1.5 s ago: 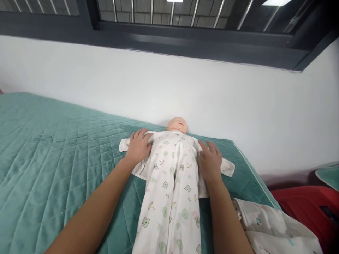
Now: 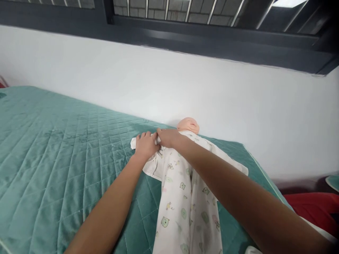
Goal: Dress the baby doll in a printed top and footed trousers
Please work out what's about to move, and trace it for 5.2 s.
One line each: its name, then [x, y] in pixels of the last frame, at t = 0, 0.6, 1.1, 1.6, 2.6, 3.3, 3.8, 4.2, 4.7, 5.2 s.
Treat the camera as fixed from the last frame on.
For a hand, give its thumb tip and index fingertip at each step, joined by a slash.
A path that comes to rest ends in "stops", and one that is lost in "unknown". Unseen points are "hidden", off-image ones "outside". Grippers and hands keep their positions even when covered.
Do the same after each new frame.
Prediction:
baby doll: [182, 145] [192, 150] [192, 150] [191, 149] [190, 147] [185, 146] [192, 146] [184, 143] [183, 144] [182, 140]
white top with green print: [156, 164] [161, 165] [161, 164] [161, 164] [168, 168] [230, 176] [230, 177] [235, 181] [240, 182] [238, 177]
left hand: [158, 144]/[156, 136] [156, 145]/[153, 139] [156, 142]/[151, 141] [156, 141]/[155, 136] [153, 143]/[152, 134] [155, 140]/[154, 135] [207, 150]/[206, 151] [217, 161]/[216, 159] [214, 156]/[214, 153] [214, 153]/[212, 146]
right hand: [160, 143]/[158, 135] [174, 137]/[170, 135] [171, 138]/[168, 136] [166, 141]/[162, 136] [217, 152]/[215, 147] [226, 156]/[224, 153] [224, 155]/[222, 153] [224, 156]/[221, 154] [225, 155]/[222, 154] [231, 155]/[226, 154]

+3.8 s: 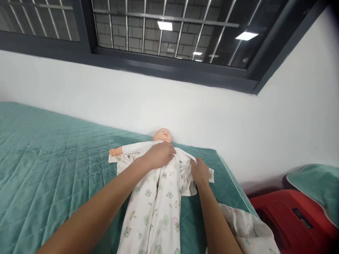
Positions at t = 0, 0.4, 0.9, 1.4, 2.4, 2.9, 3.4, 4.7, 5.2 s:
baby doll: [158, 153] [156, 151] [154, 151] [150, 148] [149, 150] [151, 151] [155, 153] stops
white trousers with green print: [155, 201] [155, 201] [155, 201] [155, 201] [155, 201] [155, 201] [148, 197] [149, 202] [150, 202]
left hand: [173, 156]/[174, 157] [187, 165]/[188, 165] [186, 162]/[187, 159] [185, 159]/[184, 152] [181, 161]/[184, 154] [182, 161]/[183, 155] [142, 147]/[143, 146] [147, 150]/[149, 149] [148, 151]/[149, 149]
right hand: [194, 160]/[194, 159] [194, 161]/[193, 160] [195, 160]/[194, 160] [199, 160]/[197, 159] [200, 161]/[201, 157] [200, 157]/[200, 156] [192, 156]/[192, 151] [170, 156]/[170, 158] [170, 157]/[171, 154]

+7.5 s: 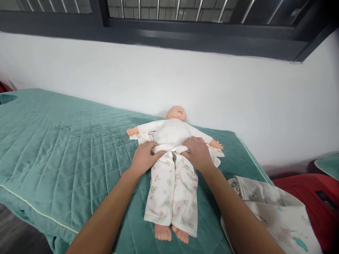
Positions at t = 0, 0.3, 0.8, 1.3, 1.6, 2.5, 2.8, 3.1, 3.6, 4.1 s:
white trousers with green print: [173, 187] [173, 190] [173, 188] [172, 178] [172, 184] [170, 182] [168, 188] [170, 193] [166, 220] outside
left hand: [164, 151]/[158, 149] [164, 150]/[159, 149] [165, 148]/[160, 148] [165, 140]/[161, 142] [163, 164]/[158, 164] [163, 161]/[161, 159] [164, 198]/[160, 180] [165, 214]/[164, 182] [151, 225]/[160, 201] unknown
right hand: [182, 147]/[184, 150] [183, 159]/[187, 161] [186, 161]/[191, 164] [185, 160]/[186, 153] [185, 159]/[186, 157] [177, 173]/[180, 172] [179, 175]/[179, 175] [176, 201]/[177, 199] [176, 237]/[175, 228] unknown

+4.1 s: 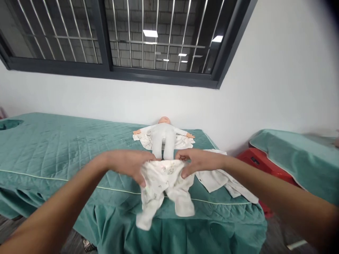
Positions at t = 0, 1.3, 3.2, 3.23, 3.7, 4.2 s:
baby doll: [164, 133] [164, 133] [160, 128] [158, 127] [123, 126] [112, 126]
white trousers with green print: [164, 180] [142, 158] [141, 154] stops
left hand: [149, 180]/[158, 166] [156, 69]/[149, 84] [156, 124]/[158, 129] [154, 123]/[156, 128] [113, 125]/[118, 129] [100, 125]/[100, 130]
right hand: [179, 174]/[179, 166] [159, 80]/[162, 99] [159, 116]/[167, 117] [158, 116]/[165, 117] [126, 115]/[129, 116] [137, 121]/[140, 126]

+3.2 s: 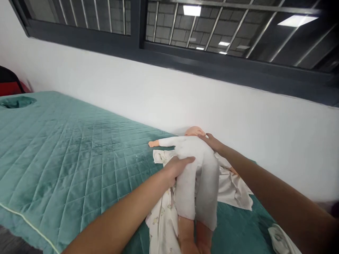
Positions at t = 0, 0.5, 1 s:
baby doll: [194, 153] [138, 137] [123, 136]
left hand: [198, 157]/[193, 158] [126, 138]/[132, 142] [107, 135]/[108, 139]
right hand: [197, 133]/[205, 134] [148, 121]/[151, 121] [161, 131]/[163, 138]

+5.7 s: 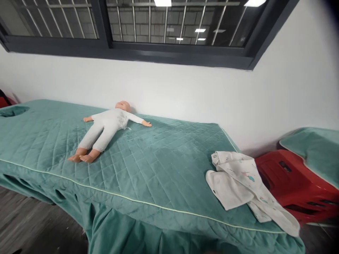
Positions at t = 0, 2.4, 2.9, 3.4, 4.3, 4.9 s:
white top with teal print: [230, 190] [230, 190] [230, 190] [226, 184] [175, 139] [179, 130]
white footed trousers with teal print: [251, 183] [251, 183] [251, 183] [233, 164] [165, 154] [161, 162]

